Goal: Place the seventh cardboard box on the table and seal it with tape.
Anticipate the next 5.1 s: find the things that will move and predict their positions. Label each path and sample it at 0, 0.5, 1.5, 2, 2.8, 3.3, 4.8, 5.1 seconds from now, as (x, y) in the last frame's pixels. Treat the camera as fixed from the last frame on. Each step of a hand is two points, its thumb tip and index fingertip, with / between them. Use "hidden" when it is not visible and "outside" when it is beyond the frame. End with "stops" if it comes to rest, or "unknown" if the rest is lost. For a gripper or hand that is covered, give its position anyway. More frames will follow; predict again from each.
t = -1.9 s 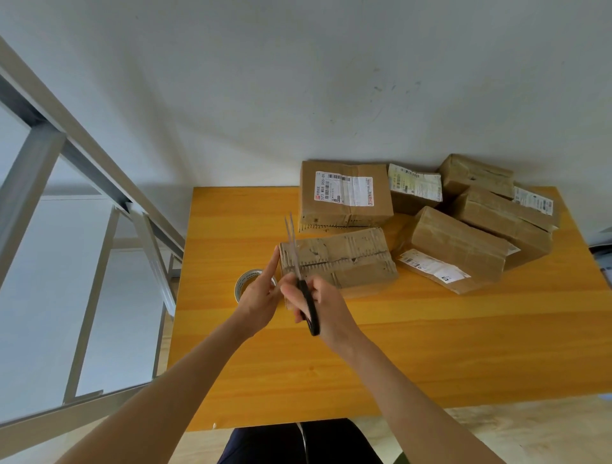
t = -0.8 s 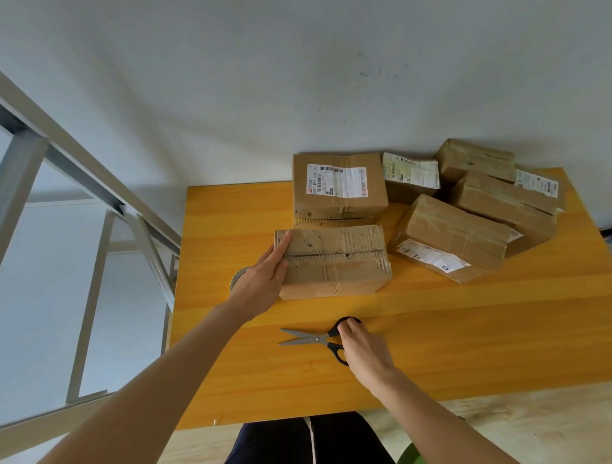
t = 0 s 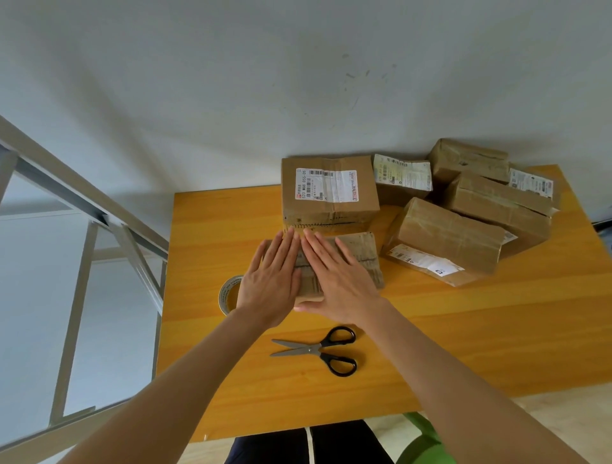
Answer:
left hand: (299, 266)/(295, 232) (304, 267)/(296, 231) (302, 229)/(297, 249) (336, 274)/(310, 227) (321, 270)/(276, 223) (270, 244)/(264, 230) (299, 292)/(299, 263) (287, 291)/(274, 255)
right hand: (293, 303)/(304, 235) (315, 292)/(310, 245) (320, 216)/(325, 237) (331, 221)/(342, 239) (348, 254)/(380, 227) (369, 244)/(375, 232) (351, 289)/(352, 257) (332, 291)/(343, 250)

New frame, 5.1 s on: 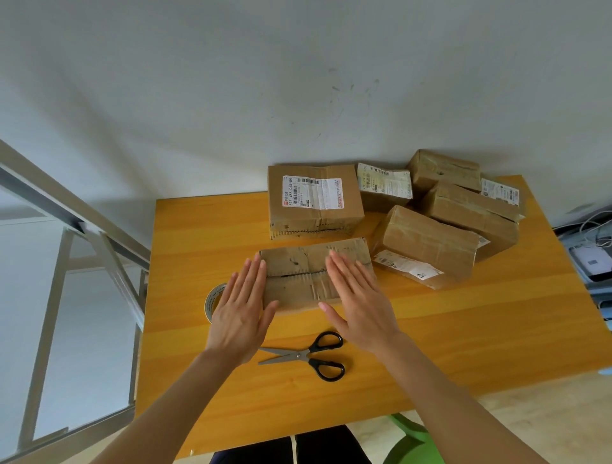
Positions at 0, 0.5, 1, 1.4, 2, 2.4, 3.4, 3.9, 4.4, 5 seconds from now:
roll of clear packing tape: (220, 303) (220, 303) (220, 303) (220, 303) (220, 303) (229, 306) (211, 282) (224, 292) (224, 301) (212, 290)
left hand: (276, 297)/(262, 262) (296, 303)/(280, 239) (299, 298)/(283, 246) (299, 298)/(284, 244) (233, 325)/(225, 301) (227, 322)/(234, 315) (224, 285)/(215, 303) (228, 278)/(222, 291) (241, 303)/(236, 312) (236, 275)/(203, 284)
right hand: (321, 297)/(330, 256) (291, 307)/(297, 233) (292, 303)/(298, 238) (294, 303)/(302, 238) (284, 311)/(291, 267) (270, 316)/(271, 287) (243, 275)/(242, 270) (245, 283)/(243, 282) (248, 267)/(249, 271) (277, 267)/(279, 271)

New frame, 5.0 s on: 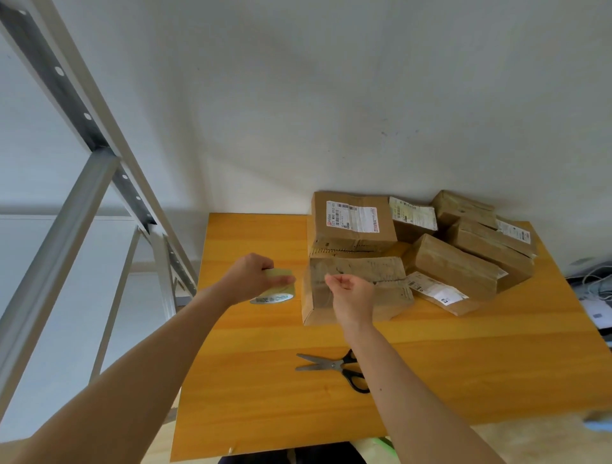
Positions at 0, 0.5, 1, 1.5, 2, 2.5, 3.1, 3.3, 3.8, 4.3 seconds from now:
brown cardboard box with taped seam: (359, 287) (359, 287) (359, 285) (354, 287) (331, 274) (354, 277) (330, 288) (331, 284) (338, 282) (342, 284)
roll of clear packing tape: (274, 287) (275, 279) (274, 279) (268, 273) (287, 245) (347, 245) (346, 244) (318, 230) (306, 242) (312, 245)
left hand: (293, 277)/(264, 283) (291, 280)/(265, 283) (298, 283)/(269, 284) (262, 283)/(278, 261) (261, 250)/(268, 226) (313, 246)/(321, 247) (299, 242)/(312, 232) (272, 227)/(281, 209) (266, 242)/(271, 223) (275, 246)/(279, 229)
right hand: (329, 273)/(329, 278) (323, 278)/(331, 284) (284, 299)/(310, 250) (301, 308)/(306, 248) (306, 285)/(324, 216) (355, 296)/(367, 225) (335, 300)/(356, 236) (343, 300)/(364, 237) (352, 305)/(368, 244) (357, 308)/(375, 245)

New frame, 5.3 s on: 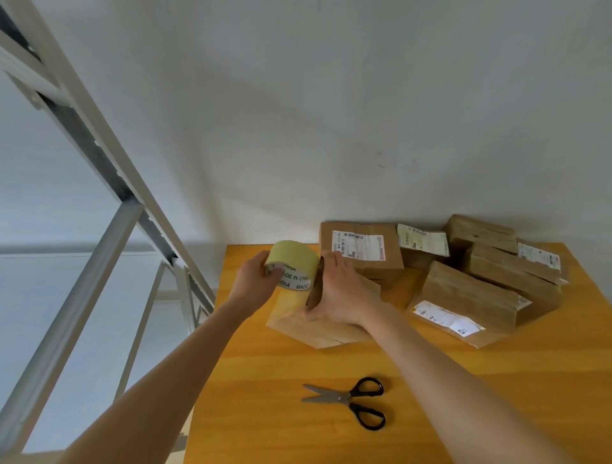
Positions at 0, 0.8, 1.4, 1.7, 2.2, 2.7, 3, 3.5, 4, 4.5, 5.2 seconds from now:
brown cardboard box with taped seam: (320, 311) (330, 313) (338, 311) (337, 311) (342, 305) (343, 304) (343, 303) (336, 301) (343, 303) (321, 298) (336, 298)
roll of clear packing tape: (292, 266) (305, 277) (306, 295) (309, 285) (285, 272) (283, 279) (281, 285) (284, 286) (284, 287) (286, 261) (309, 250)
left hand: (279, 265)/(282, 257) (285, 269)/(292, 260) (282, 295)/(290, 280) (291, 283)/(296, 270) (263, 269)/(277, 249) (260, 279)/(274, 260) (261, 284)/(275, 264) (270, 282)/(280, 261) (267, 283)/(278, 264) (265, 256)/(275, 234) (284, 246)/(304, 227)
right hand: (298, 314)/(317, 257) (343, 336)/(362, 281) (367, 344)/(380, 280) (366, 345)/(372, 286) (373, 345)/(379, 287) (373, 345)/(378, 287) (373, 346)/(377, 287) (350, 342)/(373, 270) (287, 319)/(310, 256) (295, 305)/(313, 244) (327, 309)/(352, 247)

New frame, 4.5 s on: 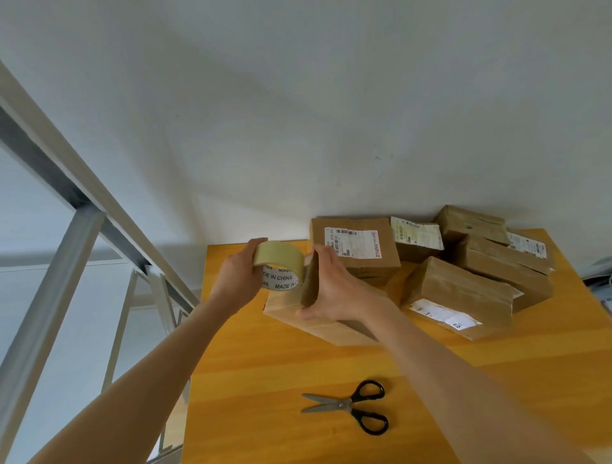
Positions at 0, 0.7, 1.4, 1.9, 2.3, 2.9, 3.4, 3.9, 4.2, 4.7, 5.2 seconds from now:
brown cardboard box with taped seam: (320, 306) (338, 308) (327, 301) (339, 301) (349, 302) (366, 300) stops
roll of clear packing tape: (278, 266) (308, 257) (273, 252) (268, 262) (282, 271) (301, 291) (296, 295) (292, 298) stops
left hand: (255, 263)/(265, 236) (278, 254)/(299, 231) (247, 247)/(261, 215) (249, 268)/(264, 235) (263, 277)/(281, 239) (285, 286)/(300, 252) (306, 278)/(307, 266) (305, 290)/(304, 271) (306, 290)/(305, 272) (306, 293)/(304, 275) (301, 292)/(305, 277)
right hand: (293, 317)/(308, 247) (330, 321)/(352, 250) (330, 317)/(342, 249) (352, 323)/(363, 252) (366, 327)/(374, 257) (389, 330)/(389, 258) (389, 332)/(387, 259) (389, 334)/(385, 260) (383, 336)/(390, 278) (376, 407)/(361, 386) (357, 407)/(359, 389)

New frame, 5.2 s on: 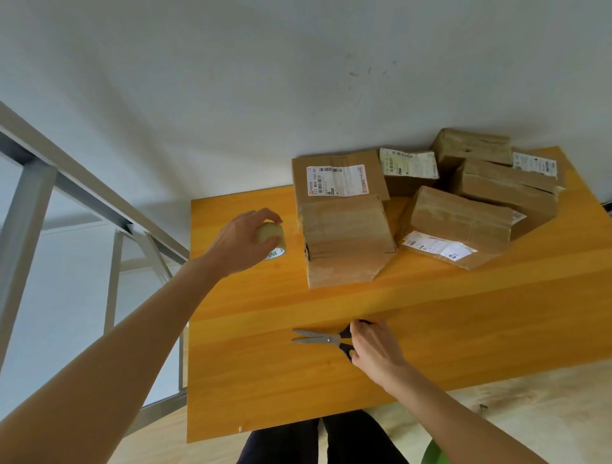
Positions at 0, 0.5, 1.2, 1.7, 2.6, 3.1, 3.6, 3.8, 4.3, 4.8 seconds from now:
brown cardboard box with taped seam: (346, 240) (346, 240) (346, 240) (346, 240) (346, 240) (346, 240) (346, 240) (346, 240) (342, 235) (325, 242)
black-handled scissors: (336, 339) (304, 301) (296, 274) (299, 269) (299, 275) (311, 321) (321, 340) (322, 339) (331, 342) (331, 342)
roll of clear packing tape: (269, 241) (259, 247) (251, 247) (255, 247) (243, 259) (247, 284) (245, 299) stops
left hand: (278, 234)/(282, 219) (279, 236)/(283, 224) (280, 235)/(282, 225) (281, 238)/(285, 225) (264, 252)/(259, 251) (257, 278)/(262, 279) (259, 306)/(271, 301) (264, 292)/(272, 272) (325, 243)/(292, 218) (301, 246)/(287, 220)
right hand: (349, 340)/(351, 324) (290, 312)/(305, 330) (283, 280)/(293, 302) (286, 278)/(302, 297) (286, 285)/(306, 300) (303, 335)/(329, 330) (332, 346)/(335, 324) (337, 340)/(337, 325) (358, 279)/(368, 269) (325, 241)/(320, 211)

